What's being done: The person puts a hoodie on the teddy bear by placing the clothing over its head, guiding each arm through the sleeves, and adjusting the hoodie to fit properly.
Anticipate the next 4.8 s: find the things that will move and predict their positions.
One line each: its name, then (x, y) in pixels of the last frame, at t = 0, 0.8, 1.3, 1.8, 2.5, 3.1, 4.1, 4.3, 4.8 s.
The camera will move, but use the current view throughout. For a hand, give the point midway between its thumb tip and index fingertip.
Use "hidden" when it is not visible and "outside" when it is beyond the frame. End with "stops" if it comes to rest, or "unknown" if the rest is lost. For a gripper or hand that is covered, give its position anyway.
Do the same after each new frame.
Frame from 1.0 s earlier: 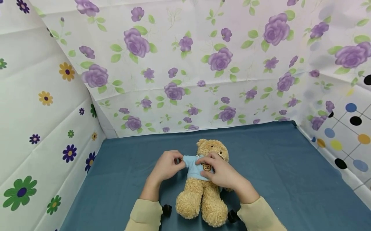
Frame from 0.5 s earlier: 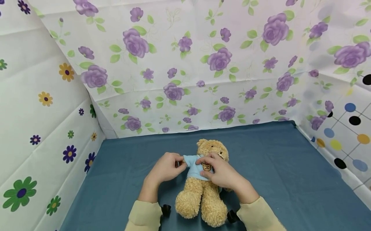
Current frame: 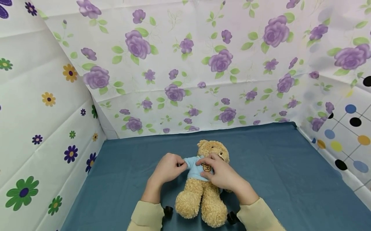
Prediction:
tan teddy bear: (203, 184) (202, 179) (200, 179) (200, 183) (200, 173) (197, 176) (201, 174) stops
left hand: (179, 164) (178, 156) (191, 175) (188, 184) (189, 174) (181, 182) (194, 176) stops
right hand: (196, 168) (196, 170) (206, 175) (207, 187) (203, 176) (210, 178) (206, 178) stops

